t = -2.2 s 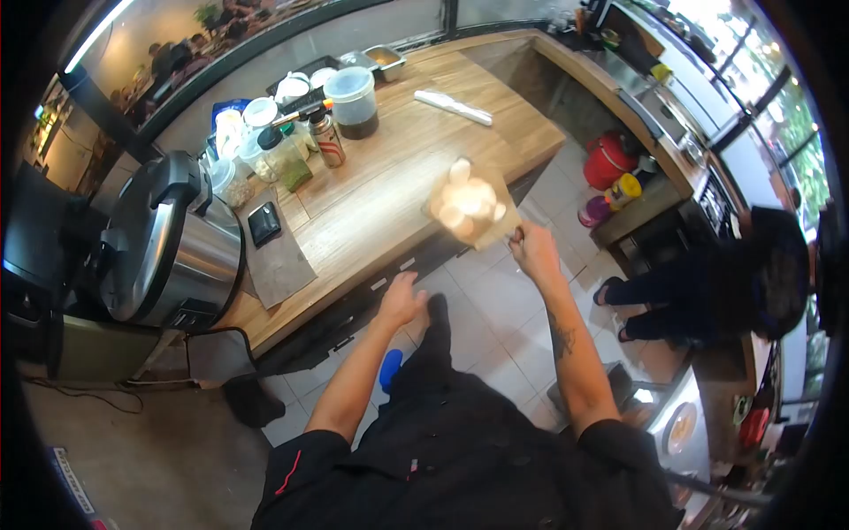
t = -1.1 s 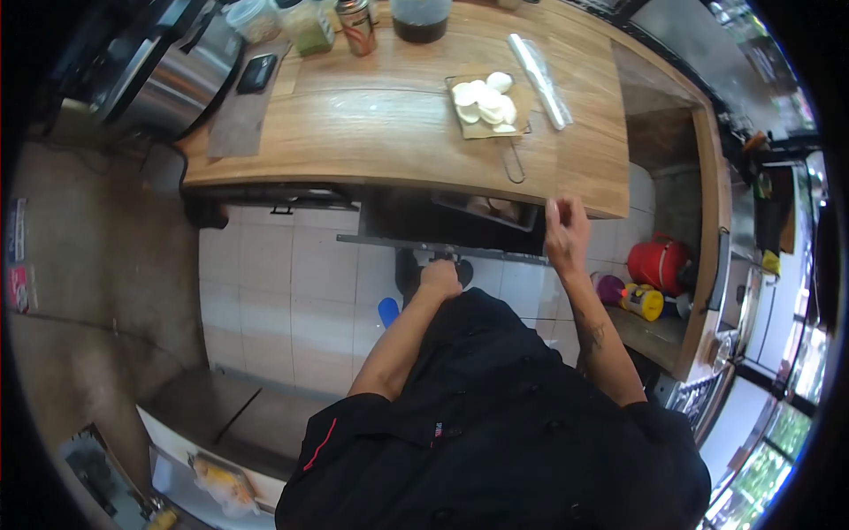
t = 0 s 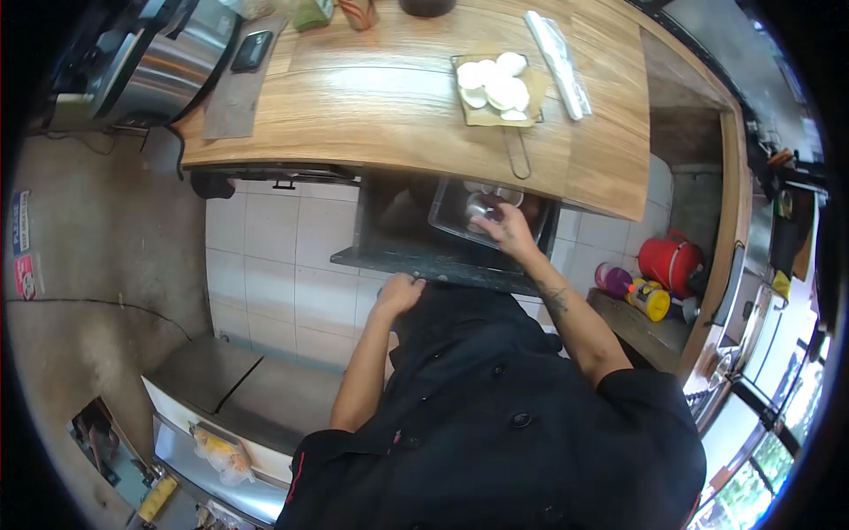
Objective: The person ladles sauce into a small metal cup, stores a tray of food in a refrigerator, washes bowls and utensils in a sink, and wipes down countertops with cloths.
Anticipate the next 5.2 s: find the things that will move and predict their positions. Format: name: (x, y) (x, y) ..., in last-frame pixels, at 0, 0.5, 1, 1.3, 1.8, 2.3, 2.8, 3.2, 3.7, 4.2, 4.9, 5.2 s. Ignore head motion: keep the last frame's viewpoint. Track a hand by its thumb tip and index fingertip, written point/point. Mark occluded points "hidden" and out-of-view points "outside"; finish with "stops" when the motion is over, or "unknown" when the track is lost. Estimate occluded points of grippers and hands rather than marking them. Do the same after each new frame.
black drawer: (448, 238) (448, 237) (447, 242) (444, 241) (451, 246) (456, 240) (456, 235) (489, 235) (499, 224) (504, 237) hidden hidden
left hand: (424, 279)/(414, 284) (424, 280)/(413, 285) (446, 291)/(426, 274) (431, 297)/(423, 279) (426, 292)/(425, 277) (430, 286)/(426, 271) (435, 266)/(433, 245) (485, 217)/(485, 201) (498, 227)/(496, 206) (507, 216)/(501, 199) (687, 203)/(684, 201) (734, 183)/(733, 181)
right hand: (475, 221)/(479, 203) (498, 228)/(496, 206) (462, 220)/(463, 185) (471, 227)/(483, 194) (499, 235)/(505, 206) (485, 229)/(502, 199) (498, 233)/(507, 216) (507, 244)/(516, 227) (541, 259)/(559, 248) (551, 264)/(561, 265) (643, 254)/(644, 249) (771, 175)/(776, 183)

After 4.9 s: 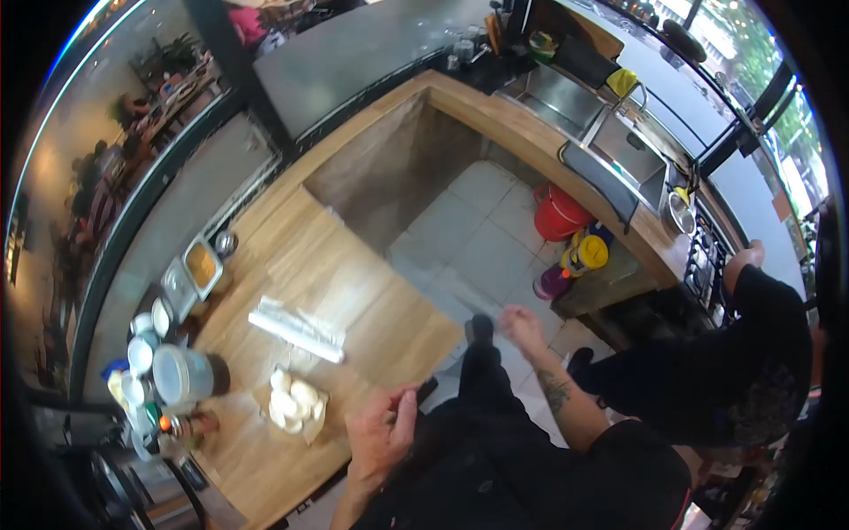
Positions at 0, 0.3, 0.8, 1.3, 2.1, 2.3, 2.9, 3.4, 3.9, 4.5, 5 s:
tall clear glass: (463, 53) (463, 53) (453, 35) (464, 15) (453, 39) (455, 42) (455, 45) (455, 45) (455, 45) (455, 45) hidden
small metal cup: hidden (454, 62) (454, 62) (454, 62) (453, 75) (444, 78) (446, 88) (465, 197) (445, 242) (450, 219) (433, 169)
small metal cup: hidden hidden hidden hidden hidden (453, 73) (466, 75) (479, 74) (464, 86) (511, 36) hidden
left hand: (406, 392)/(407, 387) (459, 209)/(458, 207) (446, 86)/(437, 81) (455, 70)/(446, 57) (461, 72)/(449, 68) (454, 73)/(442, 74) (441, 79)/(444, 82) (447, 184)/(465, 180) (417, 236)/(428, 228) (424, 206)/(444, 201) (417, 159)/(422, 160)
right hand: (508, 314)/(506, 308) (494, 82)/(506, 73) (452, 29)/(460, 18) (467, 8)/(473, 1) (451, 33)/(456, 24) (451, 34)/(457, 25) (464, 76)/(468, 67) (480, 72)/(484, 73) (476, 82)/(461, 83) (512, 35)/(510, 38) (488, 14)/(491, 15)

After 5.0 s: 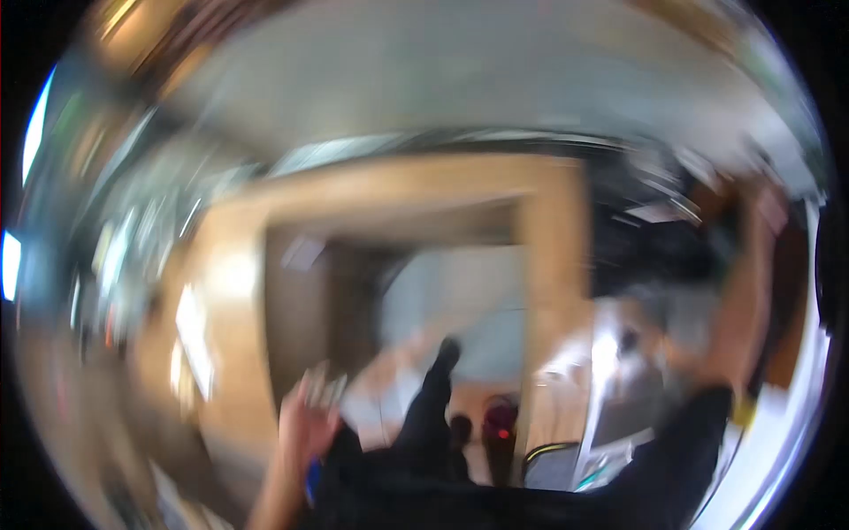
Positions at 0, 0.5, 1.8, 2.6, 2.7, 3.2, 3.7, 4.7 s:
black drawer: hidden hidden (235, 416) (226, 430) (223, 430) (223, 430) (192, 434) hidden
small metal cup: (322, 390) (291, 376) (243, 429) (253, 448) (244, 446) (194, 435) (140, 417) hidden
small metal cup: hidden hidden (241, 471) (231, 448) (226, 437) hidden hidden hidden
left hand: (306, 374)/(328, 365) (273, 379)/(285, 366) (234, 419)/(236, 415) (246, 437)/(249, 439) (240, 443)/(246, 445) (228, 448)/(232, 451) (134, 411)/(139, 409) (129, 339)/(115, 317)
right hand: (729, 155)/(731, 160) (754, 180)/(759, 181) (242, 474)/(245, 473) (231, 450)/(234, 449) (226, 440)/(230, 437) (234, 435)/(242, 436) (211, 453)/(206, 448) (106, 339)/(100, 306)

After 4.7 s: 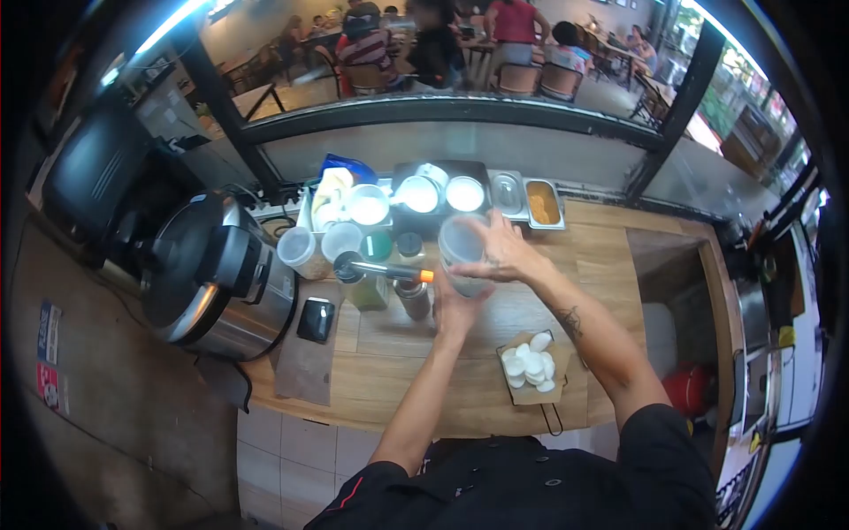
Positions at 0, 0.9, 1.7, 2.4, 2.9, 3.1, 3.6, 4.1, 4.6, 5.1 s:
small metal cup: hidden (465, 328) (462, 323) (467, 294) (478, 260) (482, 258) (476, 268) (468, 316) (468, 305) (481, 273)
round translucent plastic lid: (464, 240) (522, 300) stops
metal sauce spoon: hidden (462, 263) (472, 259) (480, 254) (502, 240) (503, 247) (503, 232) (465, 261) (477, 251) (506, 242)
left hand: (494, 289)/(446, 256) (481, 331)/(464, 313) (473, 333)/(454, 307) (477, 309)/(442, 272) (490, 278)/(449, 238) (494, 271)/(453, 232) (483, 281)/(446, 244) (477, 330)/(443, 293) (477, 321)/(441, 284) (492, 285)/(452, 247)
right hand: (461, 273)/(466, 219) (475, 264)/(479, 259) (483, 248)/(482, 249) (513, 253)/(510, 249) (542, 242)/(536, 234) (543, 249)/(538, 242) (541, 240)/(536, 233) (480, 248)/(482, 248) (506, 250)/(503, 246) (545, 249)/(541, 241)

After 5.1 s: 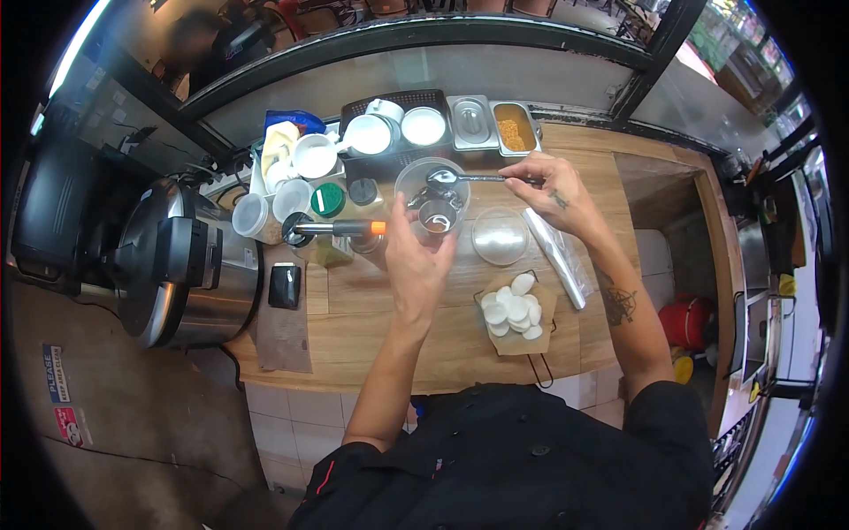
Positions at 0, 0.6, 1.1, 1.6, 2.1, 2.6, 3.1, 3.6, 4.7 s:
small metal cup: (436, 219) (438, 208) (428, 260) (428, 249) (433, 219) (434, 214) (449, 282) (473, 305) (491, 304)
metal sauce spoon: (467, 178) (470, 190) (424, 200) (442, 196) (465, 194) (468, 198) (444, 194) stops
left hand: (452, 231)/(399, 193) (452, 225)/(401, 187) (443, 272)/(391, 237) (442, 262)/(390, 225) (451, 234)/(396, 197) (449, 233)/(399, 196) (468, 295)/(423, 264) (497, 318)/(476, 295) (497, 321)/(477, 288)
right hand: (513, 184)/(508, 175) (517, 194)/(511, 188) (441, 191)/(438, 194) (472, 197)/(471, 192) (511, 198)/(508, 190) (514, 203)/(507, 197) (474, 183)/(466, 166) (509, 314)/(495, 295) (477, 124)/(485, 118)

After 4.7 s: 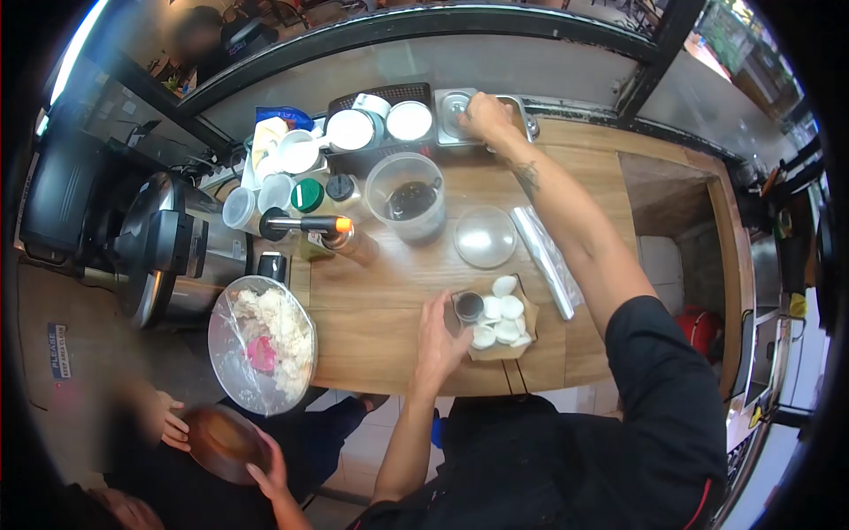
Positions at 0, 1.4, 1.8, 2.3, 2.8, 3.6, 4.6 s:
wire basket of white crackers: (499, 319) (499, 319) (498, 318) (519, 333) (596, 277) (602, 109) (541, 38)
small metal cup: (468, 307) (468, 306) (469, 306) (485, 323) (560, 269) (571, 93) hidden
rectangular steel pan lid: (458, 114) (503, 120) stops
frosted sliding window panel: (524, 69) (524, 69) (531, 70) (518, 76) (540, 66) (488, 47) (488, 47)
left hand: (469, 327)/(449, 291) (505, 399)/(512, 388) (506, 389)/(510, 378) (524, 403)/(531, 392) (604, 358)/(604, 347) (606, 152)/(605, 155) (533, 68)/(537, 64)
right hand: (462, 118)/(473, 112) (547, 135)/(528, 113) (604, 102)/(614, 89) (606, 86)/(616, 84) (599, 94)/(614, 83) (685, 141)/(670, 131) (696, 193)/(688, 192)

